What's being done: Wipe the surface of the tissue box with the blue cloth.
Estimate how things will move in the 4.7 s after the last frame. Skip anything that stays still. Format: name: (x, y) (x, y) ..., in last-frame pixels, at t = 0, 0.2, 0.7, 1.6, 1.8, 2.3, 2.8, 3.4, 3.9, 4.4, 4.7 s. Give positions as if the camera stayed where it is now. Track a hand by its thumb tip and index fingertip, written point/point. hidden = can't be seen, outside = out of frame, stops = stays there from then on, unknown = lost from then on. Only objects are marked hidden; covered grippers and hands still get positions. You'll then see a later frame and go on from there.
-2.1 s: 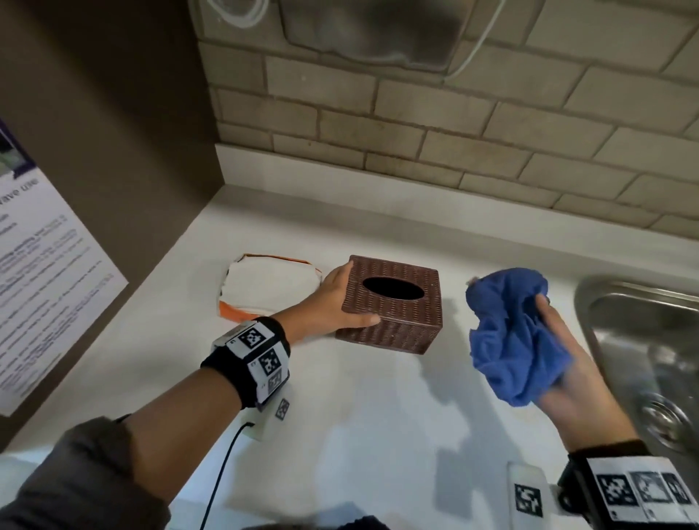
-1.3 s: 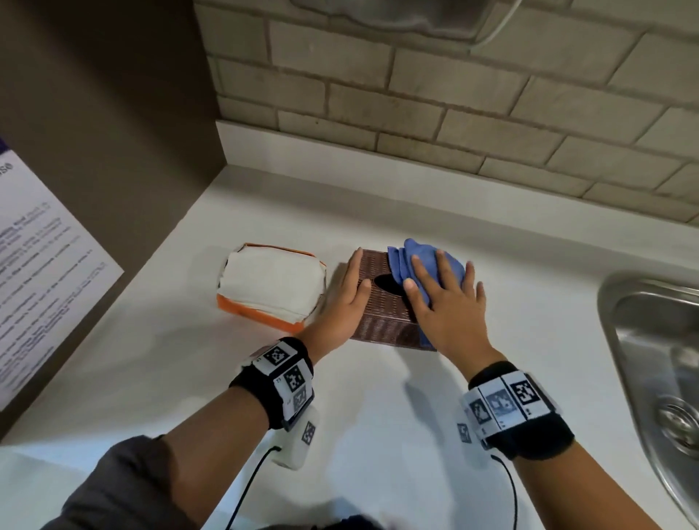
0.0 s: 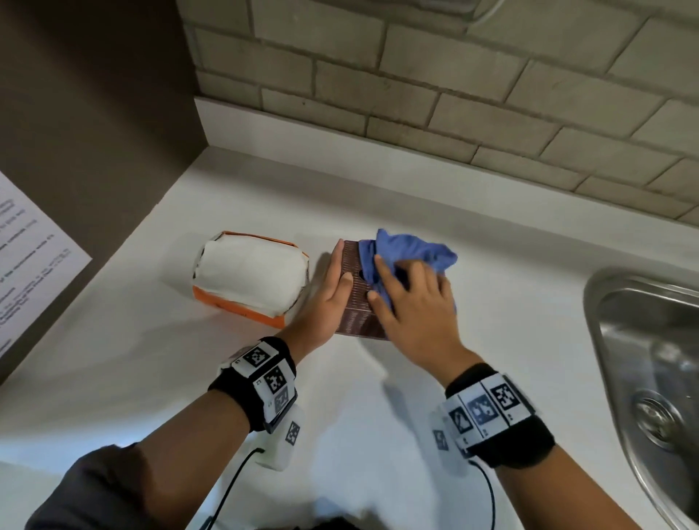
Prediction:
brown woven tissue box: (363, 291) (372, 291) (385, 292) (367, 291) (375, 290) (370, 289) (355, 284) (371, 292) (375, 293) stops
blue cloth: (404, 260) (405, 264) (432, 257) (409, 279) (420, 293) (417, 288) (405, 282) (426, 292) (422, 290) (424, 281) (406, 268)
right hand: (373, 293)/(380, 263) (390, 287)/(397, 249) (449, 242)/(431, 258) (390, 310)/(387, 275) (394, 332)/(398, 291) (392, 328)/(393, 291) (368, 327)/(367, 284) (397, 331)/(410, 286) (399, 328)/(415, 286) (420, 280)/(424, 255) (406, 265)/(402, 241)

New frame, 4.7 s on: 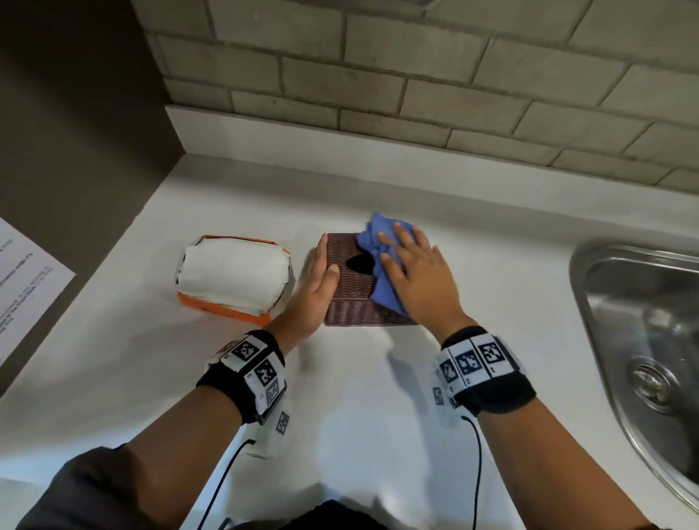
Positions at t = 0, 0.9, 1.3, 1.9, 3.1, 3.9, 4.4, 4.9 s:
brown woven tissue box: (360, 280) (364, 290) (360, 287) (351, 298) (370, 277) (353, 269) (355, 269) (365, 278)
blue cloth: (387, 256) (393, 260) (402, 265) (383, 267) (437, 262) (398, 275) (390, 278) (414, 260)
left hand: (337, 264)/(326, 232) (362, 322)/(324, 243) (367, 309)/(336, 246) (364, 294)/(353, 256) (354, 265)/(346, 280) (348, 261)/(355, 280) (349, 263)/(350, 281) (347, 266)/(344, 282)
right hand: (386, 252)/(382, 230) (392, 268)/(382, 246) (402, 287)/(392, 263) (371, 283)/(349, 270) (418, 274)/(412, 248) (369, 318)/(364, 284) (381, 305)/(370, 274) (415, 247)/(403, 226)

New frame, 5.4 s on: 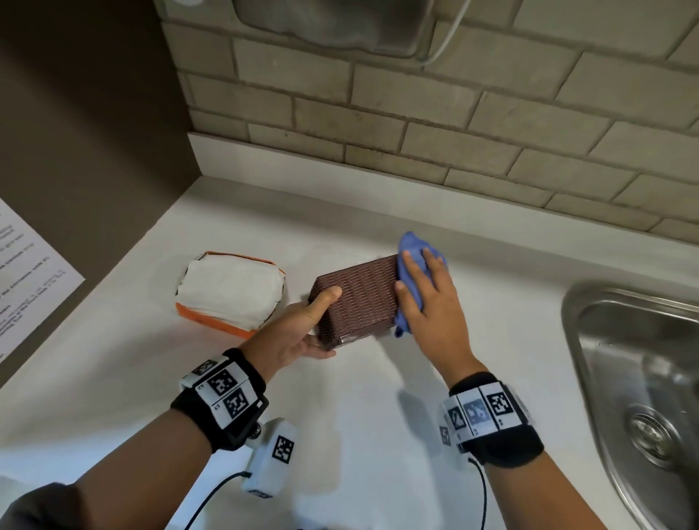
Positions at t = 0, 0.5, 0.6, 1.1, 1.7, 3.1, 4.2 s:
brown woven tissue box: (359, 299) (367, 307) (368, 305) (373, 306) (372, 325) stops
blue cloth: (415, 271) (426, 309) (435, 306) (452, 312) (424, 314) (406, 312) (414, 319)
left hand: (338, 287)/(336, 303) (326, 299)/(337, 315) (321, 299)/(338, 317) (324, 288)/(351, 307) (376, 357)/(359, 276) (372, 355)/(355, 277) (370, 354)/(351, 276)
right hand: (400, 283)/(404, 252) (433, 272)/(418, 252) (442, 270)/(418, 250) (424, 356)/(424, 242) (410, 343)/(395, 278) (401, 298)/(392, 267) (419, 293)/(405, 267)

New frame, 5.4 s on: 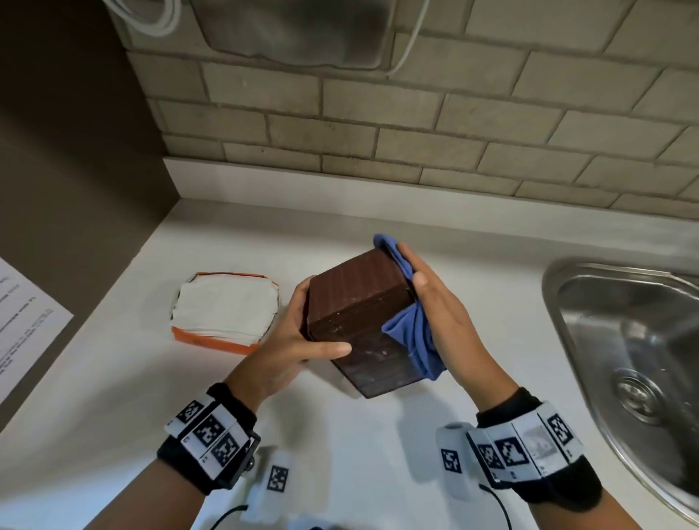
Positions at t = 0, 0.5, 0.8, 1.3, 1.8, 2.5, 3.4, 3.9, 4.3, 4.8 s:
brown woven tissue box: (363, 319) (357, 318) (372, 327) (357, 326) (355, 327) (395, 313) (371, 316) (376, 315) (357, 314) (353, 310)
blue cloth: (413, 319) (426, 328) (431, 326) (392, 309) (400, 303) (351, 307) (430, 325) (443, 318) (403, 303) (409, 309)
dark brown tissue box base lid: (375, 348) (368, 347) (381, 362) (366, 360) (361, 358) (332, 369) (368, 349) (382, 351) (361, 354) (359, 356)
left hand: (348, 353)/(338, 283) (335, 356)/(330, 279) (349, 380)/(314, 269) (364, 355)/(346, 283) (350, 357)/(335, 291) (339, 348)/(334, 310) (347, 355)/(334, 288) (361, 370)/(336, 273) (368, 346)/(343, 268) (353, 352)/(328, 270)
right hand: (415, 274)/(400, 247) (390, 357)/(401, 256) (407, 367)/(409, 253) (375, 355)/(380, 269) (392, 317)/(389, 284) (327, 338)/(316, 316) (439, 304)/(410, 290) (415, 345)/(414, 243) (389, 318)/(378, 261) (404, 285)/(392, 252)

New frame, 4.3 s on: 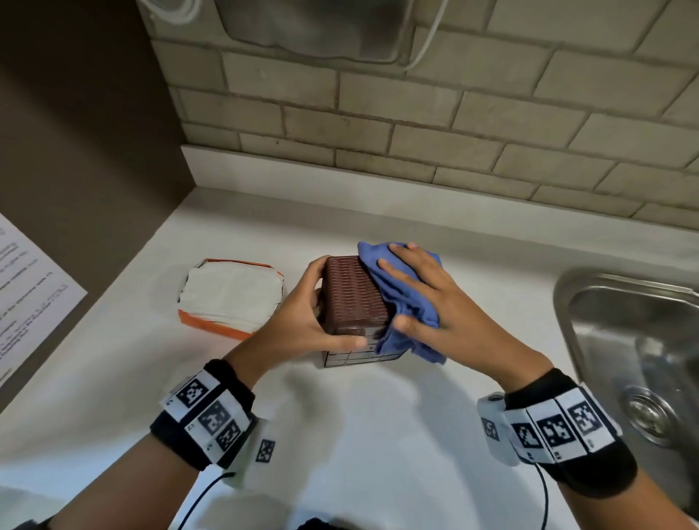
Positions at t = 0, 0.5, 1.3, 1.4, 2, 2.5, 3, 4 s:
brown woven tissue box: (357, 308) (353, 304) (354, 298) (350, 306) (352, 344) (349, 344) (356, 329) (346, 339)
blue cloth: (404, 301) (409, 306) (417, 305) (403, 302) (394, 338) (372, 310) (359, 329) (377, 319)
dark brown tissue box base lid: (358, 349) (356, 350) (360, 296) (354, 305) (356, 336) (352, 337) (357, 315) (346, 331)
left hand: (366, 341)/(347, 262) (351, 346)/(331, 263) (341, 261)/(349, 274) (337, 261)/(350, 279) (345, 289)/(352, 316) (326, 278)/(347, 322) (327, 279)/(355, 315) (334, 282)/(351, 319)
right hand: (389, 314)/(381, 257) (405, 282)/(396, 248) (401, 300)/(402, 258) (383, 321)/(378, 281) (373, 322)/(373, 287) (340, 313)/(336, 280) (332, 382)/(321, 338) (328, 333)/(328, 304)

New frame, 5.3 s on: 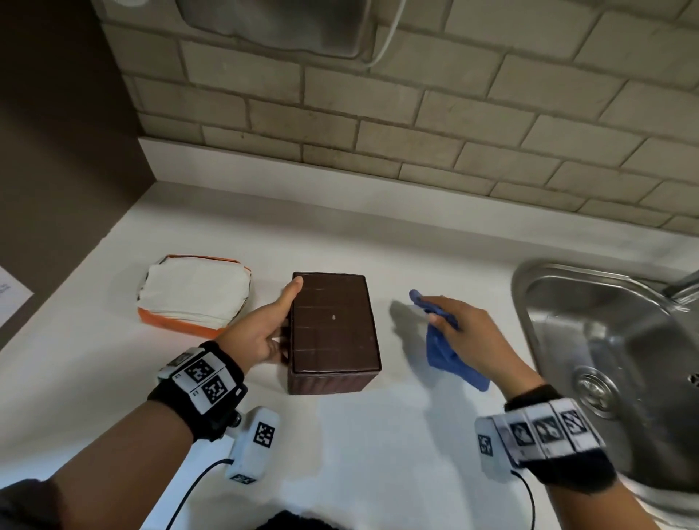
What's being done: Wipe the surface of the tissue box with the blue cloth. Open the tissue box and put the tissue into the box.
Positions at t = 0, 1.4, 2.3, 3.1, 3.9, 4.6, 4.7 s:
brown woven tissue box: (333, 332) (327, 333) (346, 309) (340, 314) (344, 312) (343, 325) (341, 327)
blue cloth: (448, 348) (410, 320) stops
dark brown tissue box base lid: (334, 322) (334, 320) (352, 294) (347, 300) (347, 301) (346, 278) (350, 274)
left hand: (305, 277)/(314, 307) (320, 313)/(323, 321) (296, 305)/(306, 278) (323, 348)/(290, 251) (313, 353)/(298, 267) (320, 341)/(283, 248) (322, 298)/(290, 231)
right hand: (432, 314)/(416, 296) (346, 326)/(356, 313) (394, 305)/(377, 302) (369, 327)/(378, 317) (411, 337)/(383, 308) (406, 295)/(381, 270) (408, 278)/(384, 260)

